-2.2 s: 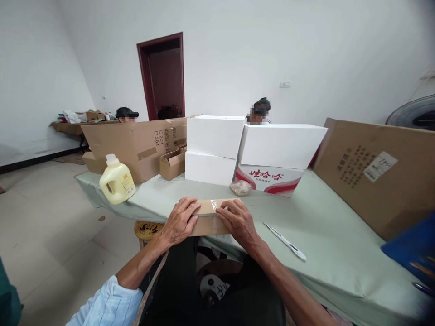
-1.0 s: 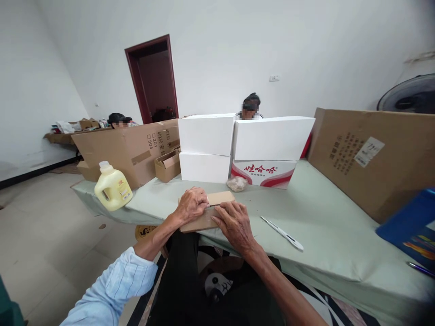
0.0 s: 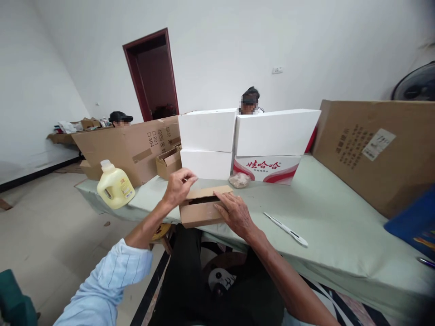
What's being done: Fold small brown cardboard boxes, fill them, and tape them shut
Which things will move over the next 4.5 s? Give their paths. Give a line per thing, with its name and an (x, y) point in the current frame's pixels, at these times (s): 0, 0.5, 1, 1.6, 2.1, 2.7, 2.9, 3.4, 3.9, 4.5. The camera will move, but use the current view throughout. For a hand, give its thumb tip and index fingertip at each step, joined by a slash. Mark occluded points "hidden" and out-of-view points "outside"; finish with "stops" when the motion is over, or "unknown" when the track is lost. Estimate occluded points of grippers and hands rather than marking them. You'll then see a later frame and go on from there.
small brown cardboard box: (203, 207) (203, 205) (203, 205) (204, 205) (205, 204) (206, 208) (212, 208) (222, 213) (237, 212) (239, 213)
strip of clear tape: (195, 182) (208, 211) (203, 207) (204, 203) (204, 198) (202, 198) (201, 187) (232, 173) (243, 178) (243, 181)
left hand: (196, 177)/(196, 181) (209, 213)/(209, 215) (204, 200)/(209, 195) (204, 195)/(205, 201) (202, 197)/(203, 202) (200, 196)/(200, 202) (198, 183)/(198, 187) (232, 172)/(228, 171) (243, 182)/(240, 176) (243, 183)/(244, 178)
right hand: (216, 204)/(212, 193) (215, 201)/(209, 191) (214, 199)/(208, 188) (214, 196)/(209, 193) (213, 195)/(209, 194) (216, 192)/(213, 195) (220, 194)/(219, 198) (238, 212)/(238, 219) (258, 216)/(252, 219) (258, 215)/(253, 218)

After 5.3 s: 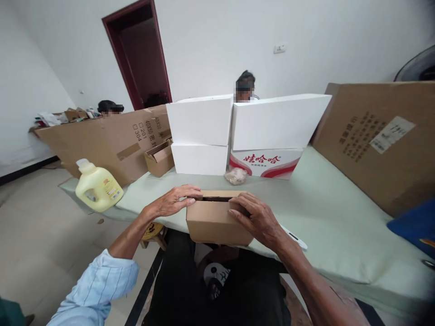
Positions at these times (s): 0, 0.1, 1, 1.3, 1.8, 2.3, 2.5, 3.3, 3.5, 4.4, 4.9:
small brown cardboard box: (217, 218) (215, 220) (197, 233) (199, 232) (209, 232) (204, 226) (206, 225) (364, 202) (350, 187) (324, 163) (326, 166)
left hand: (194, 200)/(204, 199) (193, 199)/(203, 198) (186, 225)/(192, 208) (182, 234)/(190, 214) (177, 247)/(179, 210) (184, 205)/(163, 192) (185, 202)/(164, 189) (194, 214)/(194, 214) (198, 216)/(198, 218) (203, 221)/(200, 221) (201, 219)/(200, 220)
right hand: (231, 207)/(229, 206) (229, 211)/(228, 207) (212, 246)/(212, 256) (226, 248)/(219, 238) (236, 235)/(251, 213) (236, 227)/(245, 211) (237, 239)/(238, 240) (368, 231)/(357, 239) (353, 215)/(344, 217) (322, 184)/(327, 182) (314, 201)/(313, 201)

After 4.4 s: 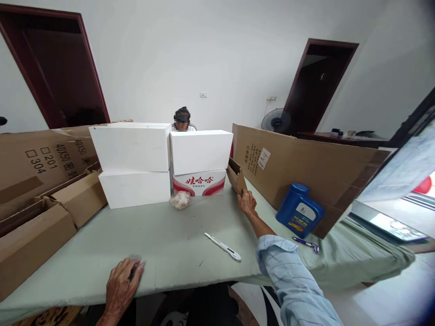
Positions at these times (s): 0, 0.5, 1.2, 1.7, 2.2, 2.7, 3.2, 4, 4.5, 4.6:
small brown cardboard box: (31, 244) (31, 244) (31, 244) (25, 240) (44, 245) (127, 263) (139, 264) (153, 264) (157, 263) (163, 264)
left hand: (142, 266)/(141, 265) (140, 263)/(141, 264) (58, 262)/(54, 250) outside outside (62, 316)/(59, 321) (77, 294)/(87, 275) outside/(74, 290) outside/(100, 289) outside/(109, 298)
right hand: (239, 194)/(241, 191) (236, 210)/(236, 209) (232, 231)/(233, 233) unknown

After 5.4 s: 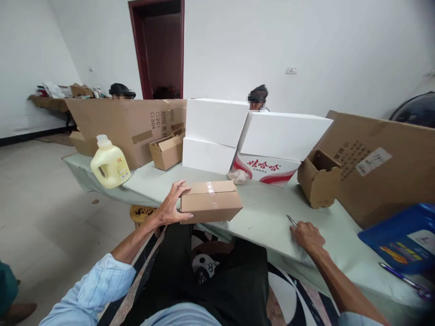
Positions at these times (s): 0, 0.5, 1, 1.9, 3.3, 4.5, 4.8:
white utility knife: (295, 225) (243, 201) (220, 203) (219, 203) (242, 205) (268, 217) (289, 229)
left hand: (191, 216)/(191, 190) (190, 219)/(195, 197) (191, 223)/(197, 201) (189, 224)/(197, 203) (190, 227)/(199, 206) (187, 227)/(195, 198) (190, 222)/(194, 195)
right hand: (293, 225)/(293, 229) (248, 203)/(243, 201) (230, 204)/(228, 204) (229, 202)/(228, 205) (240, 203)/(234, 207) (269, 217)/(263, 214) (247, 204)/(244, 195)

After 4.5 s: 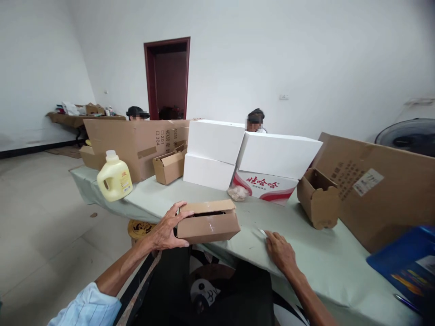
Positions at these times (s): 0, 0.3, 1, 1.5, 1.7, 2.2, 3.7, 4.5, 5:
white utility knife: (266, 235) (278, 243) stops
strip of clear tape: (211, 225) (211, 225) hidden hidden hidden hidden hidden (203, 215) (218, 261)
left hand: (185, 243)/(194, 213) (187, 238)/(193, 210) (203, 215)/(206, 210) (206, 214)/(210, 211) (204, 225)/(206, 218) (208, 211)/(210, 210) (203, 208)/(205, 211) (205, 207)/(203, 213) (213, 242)/(211, 252)
right hand: (268, 236)/(262, 233) (245, 220)/(242, 211) (222, 223)/(222, 222) (219, 221)/(220, 223) (218, 218)/(219, 221) (219, 209)/(219, 211) (217, 210)/(218, 214) (217, 210)/(218, 215) (220, 208)/(221, 214)

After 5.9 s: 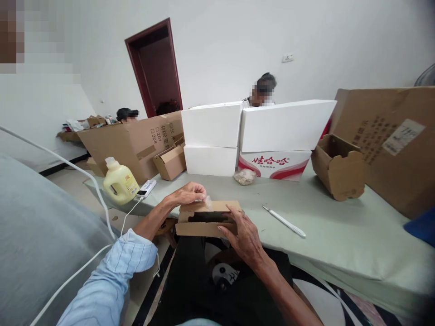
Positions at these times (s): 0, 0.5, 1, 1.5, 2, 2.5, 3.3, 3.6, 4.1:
small brown cardboard box: (206, 219) (208, 219) (209, 218) (208, 219) (206, 221) (206, 222) (212, 206) (217, 200) (202, 195)
strip of clear tape: (207, 200) (209, 203) (212, 207) (211, 202) (203, 190) (203, 173) (233, 173) (246, 171) (252, 178)
left hand: (206, 199)/(202, 201) (209, 204)/(211, 204) (215, 210)/(215, 213) (214, 207)/(210, 208) (208, 184)/(201, 188) (206, 167)/(201, 172) (234, 168)/(232, 173) (248, 167)/(246, 168) (254, 177)/(252, 172)
right hand: (222, 224)/(224, 207) (221, 223)/(222, 207) (221, 222)/(222, 206) (221, 222)/(222, 208) (221, 226)/(220, 213) (221, 224)/(219, 210) (219, 219)/(221, 207) (218, 220)/(220, 208) (216, 220)/(219, 215)

